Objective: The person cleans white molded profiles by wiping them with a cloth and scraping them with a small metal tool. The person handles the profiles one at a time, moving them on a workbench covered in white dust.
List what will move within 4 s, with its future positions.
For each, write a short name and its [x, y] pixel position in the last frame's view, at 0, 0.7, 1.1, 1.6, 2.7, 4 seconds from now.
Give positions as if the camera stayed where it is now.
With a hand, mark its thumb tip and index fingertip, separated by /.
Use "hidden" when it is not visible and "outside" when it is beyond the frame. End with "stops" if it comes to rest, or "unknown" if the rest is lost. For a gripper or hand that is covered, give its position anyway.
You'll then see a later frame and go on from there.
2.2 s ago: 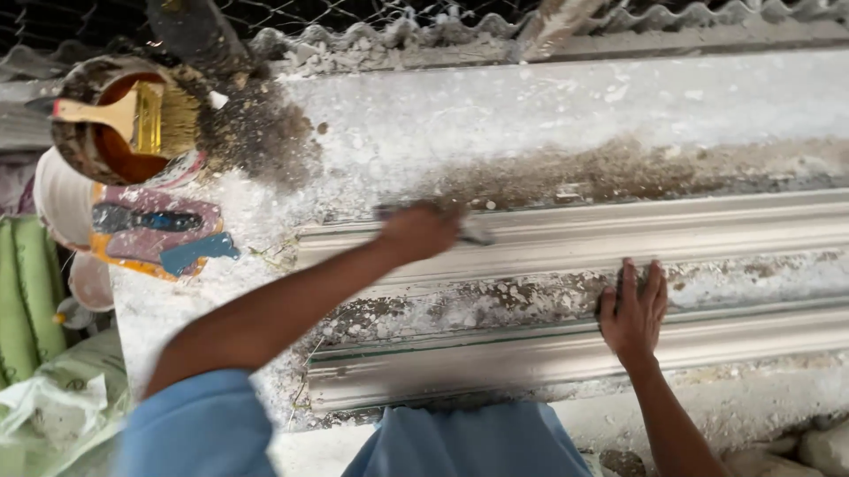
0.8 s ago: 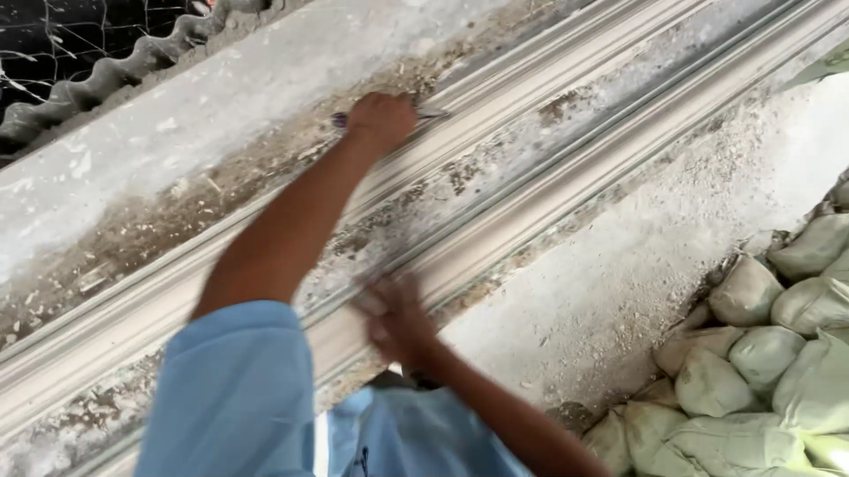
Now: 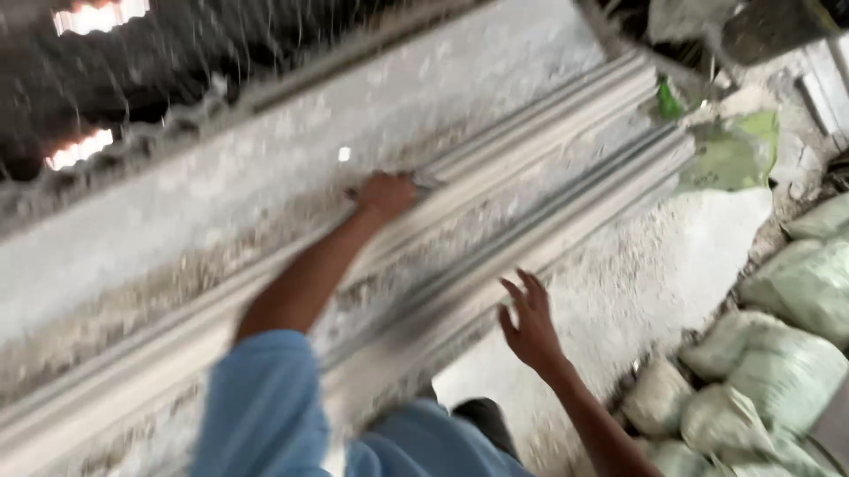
small metal scraper with dark handle: [398, 187] [424, 196] [546, 119] [563, 115] [592, 97] outside
left hand: [405, 193]/[397, 189] [429, 205]/[428, 196] [552, 122]/[546, 117] [570, 114]/[565, 106] [607, 86]/[594, 105] [694, 7]/[679, 16]
right hand: [497, 302]/[497, 274] [680, 181]/[684, 160] [648, 121]/[651, 94] [660, 123]/[664, 93] [663, 115]/[662, 86] [640, 120]/[636, 93]

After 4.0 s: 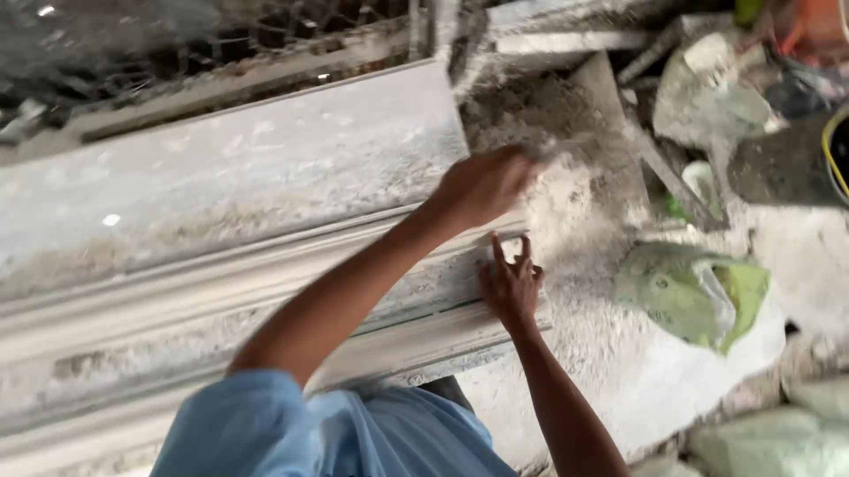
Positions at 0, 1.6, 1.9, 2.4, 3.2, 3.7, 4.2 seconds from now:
small metal scraper with dark handle: [520, 162] hidden outside outside outside outside outside
left hand: [526, 184]/[518, 183] outside outside outside outside outside outside
right hand: [486, 268]/[496, 235] outside outside outside outside outside outside

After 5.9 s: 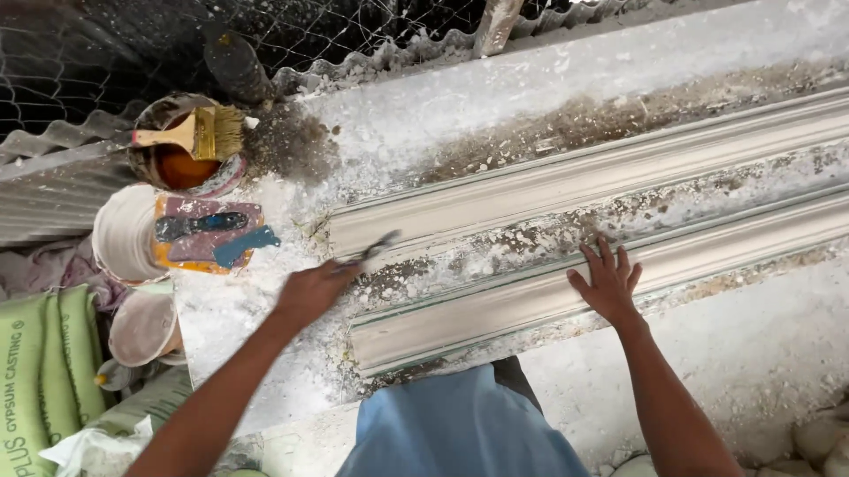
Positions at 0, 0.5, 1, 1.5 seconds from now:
small metal scraper with dark handle: [363, 254] [449, 238] [565, 220] [541, 230]
left hand: [345, 283]/[364, 266] [434, 264]/[448, 250] [554, 237]/[560, 230] [525, 256]/[533, 243]
right hand: [567, 276]/[582, 246] [564, 276]/[580, 246] [563, 282]/[584, 250] [560, 295]/[584, 264]

